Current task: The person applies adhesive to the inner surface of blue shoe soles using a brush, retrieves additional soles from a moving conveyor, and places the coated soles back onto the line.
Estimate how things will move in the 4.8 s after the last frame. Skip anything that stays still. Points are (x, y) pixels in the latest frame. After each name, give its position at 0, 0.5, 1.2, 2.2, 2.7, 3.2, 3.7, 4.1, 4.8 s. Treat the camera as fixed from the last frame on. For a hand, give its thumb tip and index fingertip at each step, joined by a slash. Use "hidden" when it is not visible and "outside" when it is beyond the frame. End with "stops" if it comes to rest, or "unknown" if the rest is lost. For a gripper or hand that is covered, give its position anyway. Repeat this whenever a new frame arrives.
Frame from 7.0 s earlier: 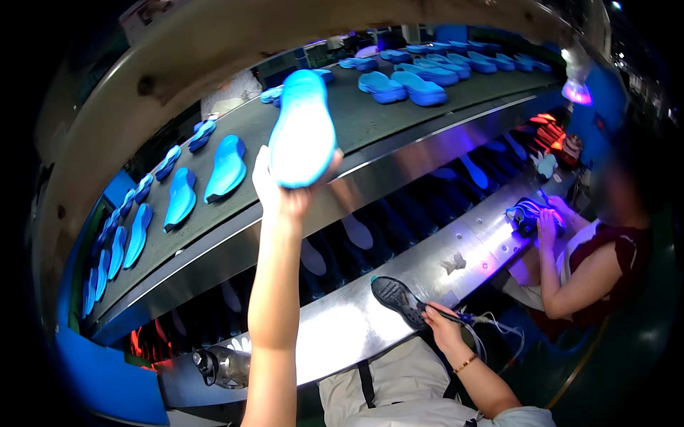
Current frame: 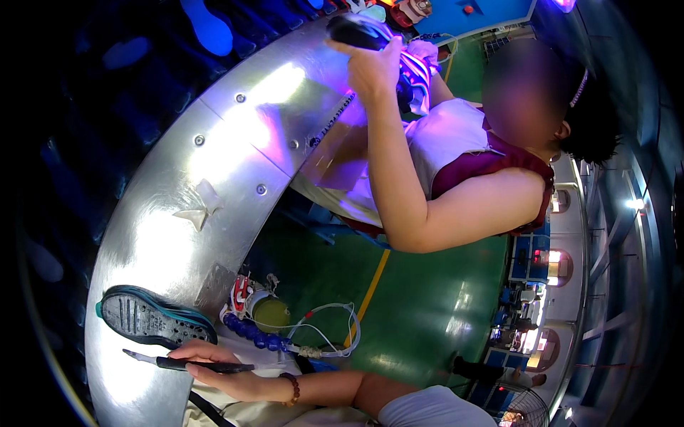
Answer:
black-handled adhesive brush: (190, 364) (195, 360) (199, 353) (192, 361) (224, 339) (222, 325) (183, 409) outside outside
blue shoe sole: hidden hidden hidden hidden hidden outside (192, 426) (187, 403) outside
right hand: (190, 369)/(171, 356) (194, 368)/(172, 348) (188, 364)/(174, 348) (180, 375)/(164, 357) (212, 353)/(200, 338) (207, 333)/(198, 321) (185, 413)/(163, 402) outside outside

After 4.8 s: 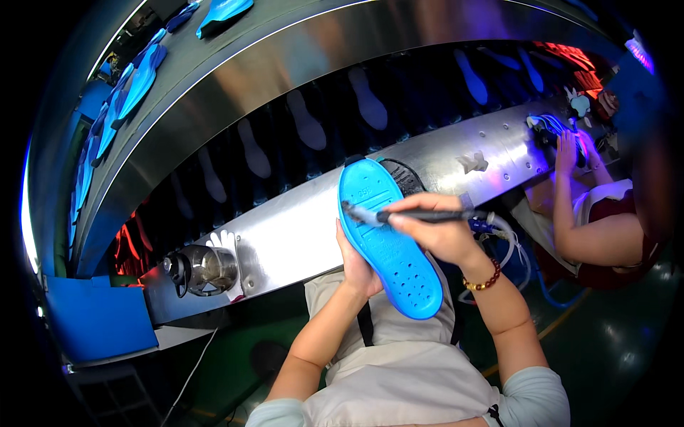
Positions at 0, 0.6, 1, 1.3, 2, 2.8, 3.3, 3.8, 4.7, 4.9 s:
black-handled adhesive brush: (411, 216) (435, 238) (445, 258) (443, 243) (436, 246) (448, 283) (461, 265) (456, 243) (409, 246) (423, 257)
blue shoe sole: (388, 239) (375, 220) (339, 209) (339, 210) (325, 198) (412, 212) (398, 239) (377, 231) (347, 233) (333, 226)
left hand: (332, 221)/(386, 205) (313, 215)/(373, 192) (293, 222)/(347, 184) (295, 214)/(346, 181) (269, 208)/(334, 170) (363, 224)/(389, 220) (361, 229)/(381, 234) (306, 223)/(342, 220) (292, 217)/(346, 187) (275, 217)/(329, 181)
right hand: (398, 225)/(393, 216) (420, 250)/(410, 238) (426, 269)/(421, 257) (418, 256)/(413, 245) (425, 259)/(417, 245) (432, 296)/(420, 287) (447, 275)/(436, 270) (443, 257)/(435, 245) (394, 266)/(387, 255) (407, 283)/(398, 272)

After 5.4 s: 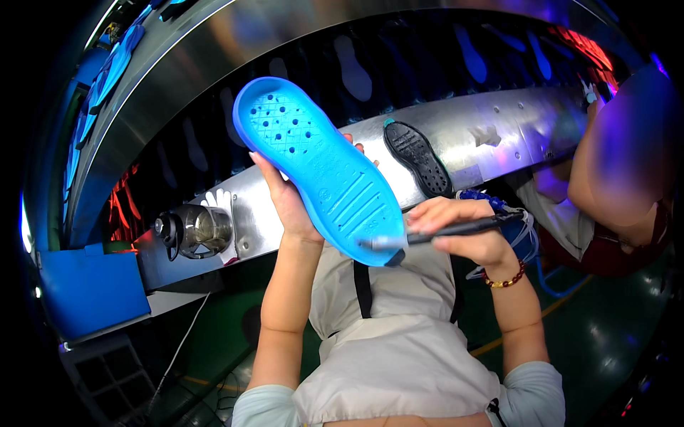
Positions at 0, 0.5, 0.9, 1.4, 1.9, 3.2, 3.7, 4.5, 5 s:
black-handled adhesive brush: (438, 232) (418, 255) (423, 244) (447, 250) (464, 216) (420, 188) (398, 188) (468, 184) (463, 187)
blue shoe sole: (320, 172) (349, 130) (358, 118) (417, 199) (393, 206) (365, 191) (369, 204) outside outside
left hand: (254, 158)/(333, 127) (301, 166)/(347, 138) (304, 156)/(349, 135) (375, 178)/(396, 188) (356, 191)/(369, 197) (336, 198)/(361, 195) (342, 208)/(366, 202) outside outside
right hand: (431, 250)/(422, 235) (405, 257)/(400, 241) (411, 259)/(408, 249) (437, 264)/(421, 259) (455, 234)/(443, 225) (406, 187)/(403, 180) (385, 193)/(392, 175) (497, 179)/(473, 172) (461, 180)/(456, 173)

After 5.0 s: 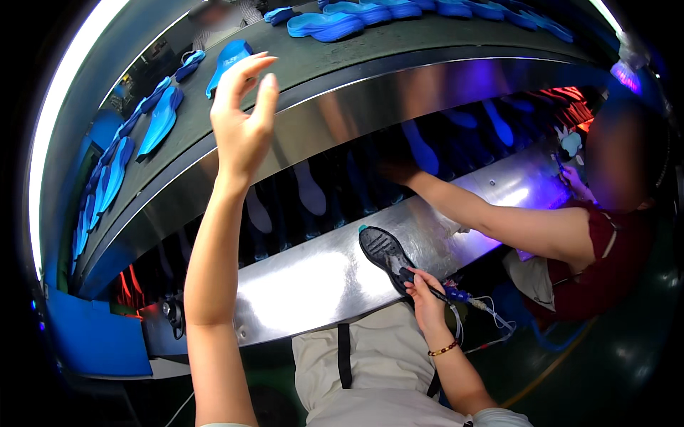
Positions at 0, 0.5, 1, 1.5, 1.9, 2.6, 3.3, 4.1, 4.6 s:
black-handled adhesive brush: (421, 282) (417, 283) (412, 287) (411, 274) (420, 277) (404, 284) (368, 273) (373, 301) (397, 329)
blue shoe sole: (324, 26) (324, 26) (317, 24) (376, 21) (293, 74) (347, 304) (366, 299) (346, 301) (294, 287)
left hand: (274, 78)/(272, 58) (364, 39)/(328, 10) (349, 35)/(352, 19) (384, 30)/(385, 22) (244, 84)/(243, 69) (298, 299)/(361, 290) (316, 290)/(358, 271) (286, 290)/(338, 269) (246, 295)/(292, 257)
right hand: (419, 277)/(415, 270) (417, 277)/(411, 271) (410, 282)/(403, 278) (405, 266)/(395, 259) (413, 276)/(411, 265) (405, 281)/(398, 270) (355, 277)/(352, 267) (364, 319)/(355, 309) (383, 338)/(373, 326)

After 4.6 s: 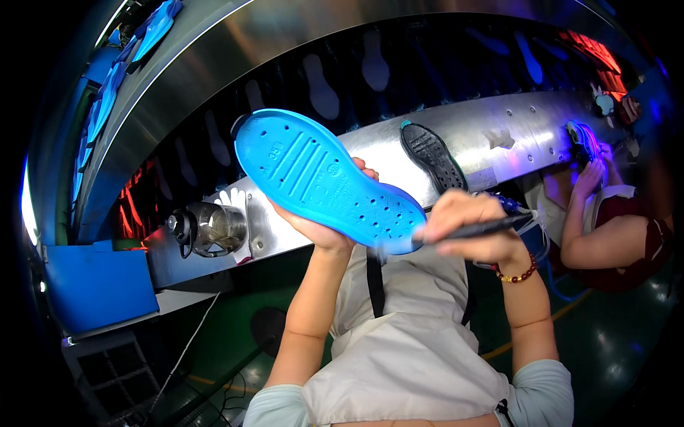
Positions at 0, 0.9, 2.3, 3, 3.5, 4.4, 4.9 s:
black-handled adhesive brush: (454, 234) (446, 261) (426, 219) (433, 245) (414, 261) (425, 265) (449, 248)
blue shoe sole: (327, 183) (390, 154) (368, 223) (334, 210) (351, 169) (401, 198) (395, 241)
left hand: (267, 194)/(330, 145) (336, 195)/(374, 176) (311, 199)/(378, 182) (268, 200)/(325, 163) (311, 204)/(349, 175) (345, 194)/(381, 193) (368, 221)/(385, 227)
right hand: (436, 245)/(428, 229) (431, 267)/(420, 253) (414, 230)/(408, 213) (417, 270)/(410, 257) (410, 264)/(403, 248) (417, 282)/(407, 274) (441, 261)/(428, 258)

